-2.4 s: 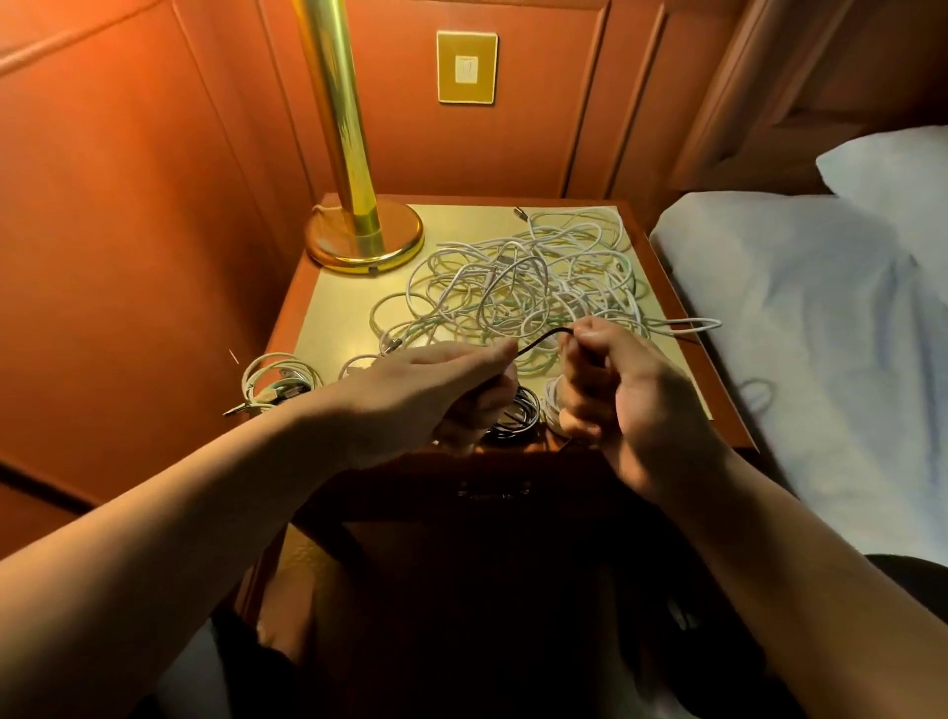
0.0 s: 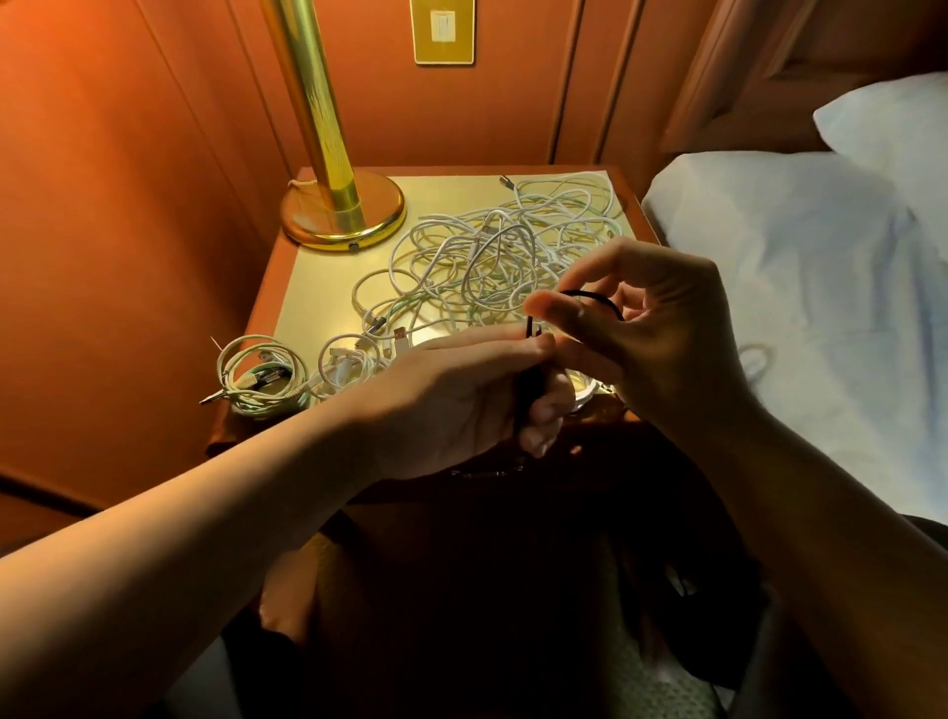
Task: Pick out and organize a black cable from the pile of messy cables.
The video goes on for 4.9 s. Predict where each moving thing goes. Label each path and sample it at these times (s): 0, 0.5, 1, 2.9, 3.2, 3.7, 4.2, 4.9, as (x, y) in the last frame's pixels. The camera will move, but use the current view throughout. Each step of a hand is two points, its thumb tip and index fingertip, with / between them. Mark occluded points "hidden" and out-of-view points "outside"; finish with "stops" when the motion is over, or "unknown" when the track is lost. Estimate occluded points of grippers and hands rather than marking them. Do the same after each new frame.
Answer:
black USB cable: hidden (472, 340) (481, 313) (509, 321) (506, 334) (487, 327) (490, 349) (496, 379)

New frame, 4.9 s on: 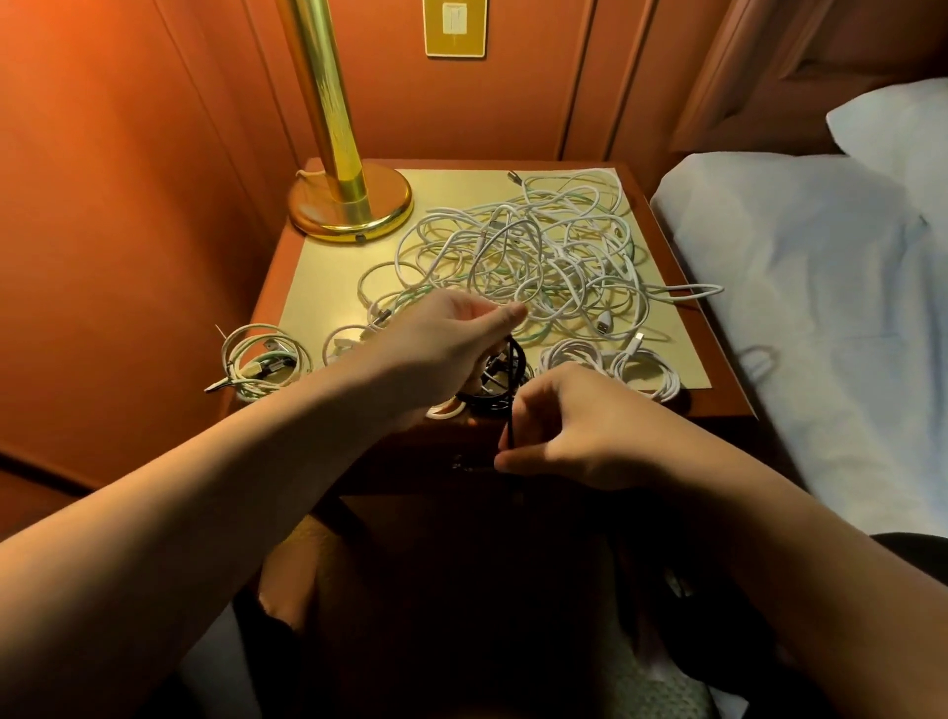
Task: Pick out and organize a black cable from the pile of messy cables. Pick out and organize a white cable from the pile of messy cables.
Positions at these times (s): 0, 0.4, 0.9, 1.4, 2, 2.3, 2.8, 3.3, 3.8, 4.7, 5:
black USB cable: (501, 374) (502, 355) (531, 345) (581, 298) (559, 318) (553, 315) (591, 308) (669, 338) (649, 365) hidden hidden
left hand: (520, 306)/(496, 353) (516, 284)/(492, 331) (518, 294)/(514, 314) (528, 340)/(524, 320) (530, 326)/(530, 305) (548, 327)/(534, 313) (568, 324)/(550, 299) (659, 342)/(636, 296) (640, 358)/(630, 334) (418, 254)/(391, 263) (392, 286)/(363, 298)
right hand: (495, 466)/(515, 455) (518, 352)/(513, 348) (564, 302)/(583, 346) (616, 283)/(644, 313) (596, 292)/(617, 325) (587, 300)/(596, 333) (622, 285)/(588, 322) (683, 328)/(702, 322) (663, 353)/(685, 350) (501, 239)/(509, 240) (443, 300)/(432, 291)

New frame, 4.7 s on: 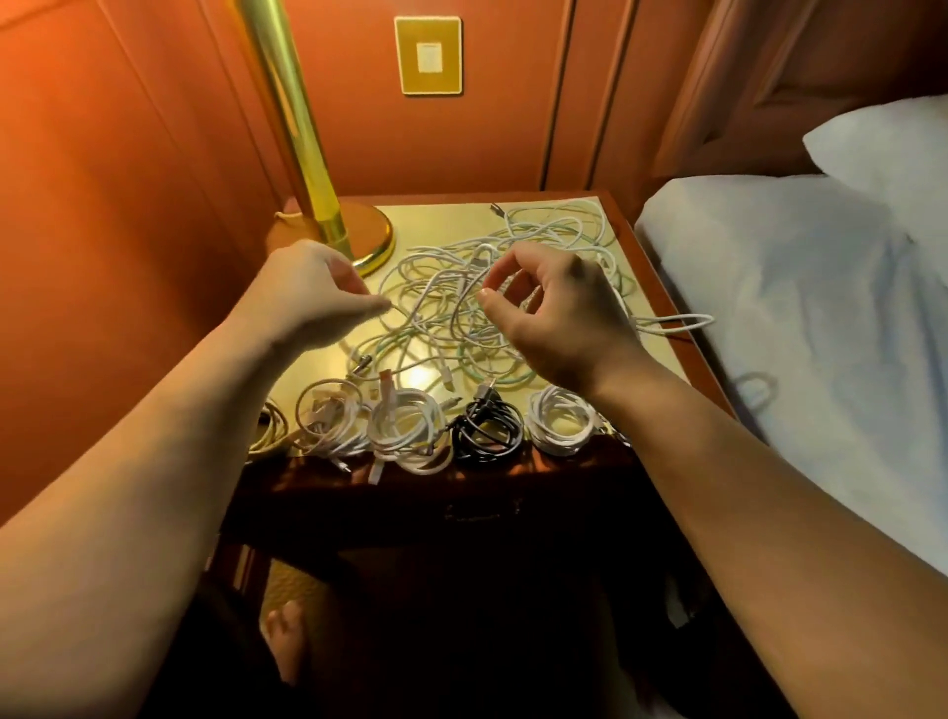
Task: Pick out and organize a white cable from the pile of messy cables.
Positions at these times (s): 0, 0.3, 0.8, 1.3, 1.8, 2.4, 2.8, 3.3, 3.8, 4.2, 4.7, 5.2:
white charging cable: hidden hidden (399, 336) (407, 284) (399, 219) (391, 214) (296, 163) (437, 228) (327, 133) (454, 240) (377, 139) (452, 240)
left hand: (396, 300)/(368, 311) (371, 332)/(341, 346) (396, 338)/(381, 321) (404, 250)/(376, 262) (354, 157)/(344, 206) (422, 219)/(416, 246) (279, 135)/(298, 152) (442, 238)/(437, 223) (338, 139)/(338, 138) (466, 243)/(465, 231) (388, 149)/(390, 144) (455, 243)/(457, 233)
right hand: (480, 287)/(488, 286) (423, 348)/(412, 338) (449, 339)/(416, 328) (423, 304)/(419, 297) (435, 283)/(438, 294) (428, 251)/(422, 249) (467, 237)/(469, 247) (443, 243)/(454, 270) (468, 231)/(482, 254) (476, 232)/(470, 258) (478, 255)/(504, 284) (466, 235)/(468, 269)

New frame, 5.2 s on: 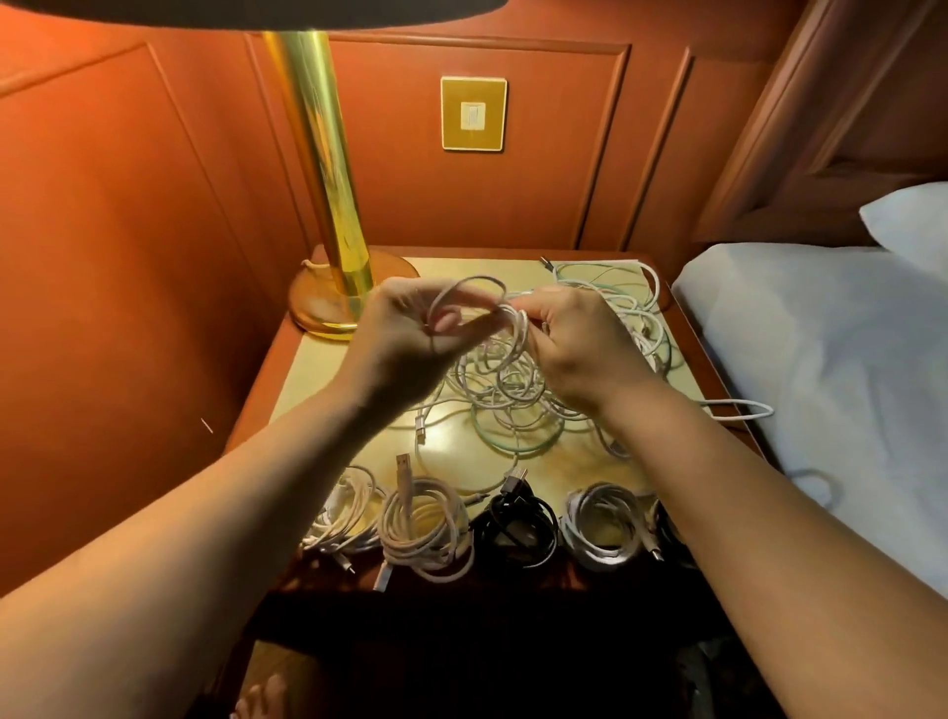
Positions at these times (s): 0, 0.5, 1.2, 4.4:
white charging cable: (489, 314) (493, 286) (461, 301) outside
left hand: (493, 321)/(496, 309) (495, 282)/(498, 276) (470, 302)/(460, 306) (423, 576)/(412, 656)
right hand: (504, 308)/(503, 343) (495, 327)/(516, 356) (497, 297)/(506, 315) (417, 677)/(407, 677)

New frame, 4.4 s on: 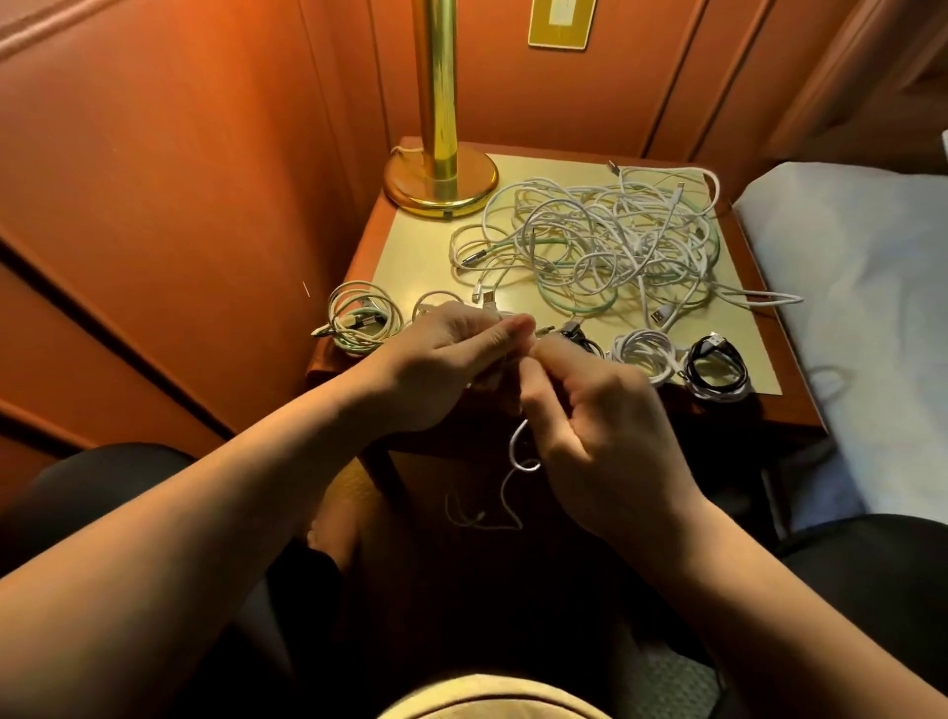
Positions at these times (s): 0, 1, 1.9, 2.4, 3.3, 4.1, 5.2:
white charging cable: (520, 422) (499, 374) (524, 383) (525, 390) (522, 365) (489, 354) (522, 343)
left hand: (533, 313)/(513, 379) (490, 285)/(550, 311) (552, 348)/(545, 414) (549, 346)/(556, 400) (519, 332)/(522, 389) (483, 283)/(540, 310) (538, 305)/(453, 346)
right hand: (530, 360)/(515, 378) (506, 398)/(511, 437) (544, 337)/(534, 341) (568, 320)/(560, 330) (551, 353)/(553, 397) (493, 385)/(494, 442) (514, 359)/(522, 391)

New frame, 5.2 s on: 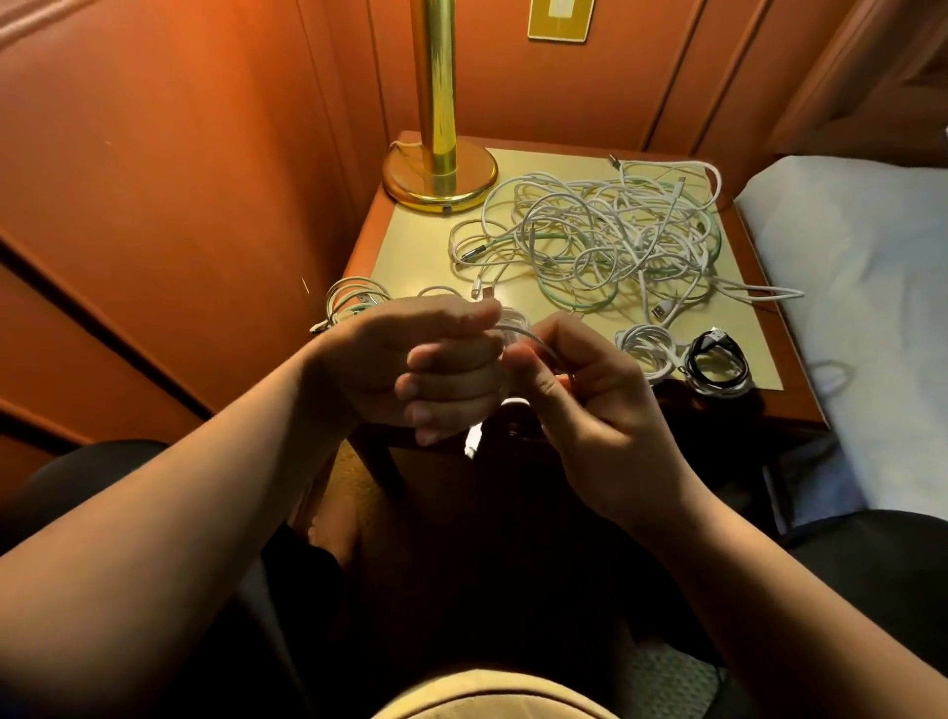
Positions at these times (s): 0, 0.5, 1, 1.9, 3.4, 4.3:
white charging cable: (521, 338) (476, 317) (491, 306) (493, 375) (514, 337) (488, 416)
right hand: (513, 355)/(521, 387) (507, 359)/(495, 402) (523, 347)/(532, 369) (504, 398)/(529, 390) (538, 336)/(493, 361) (493, 514)/(514, 509)

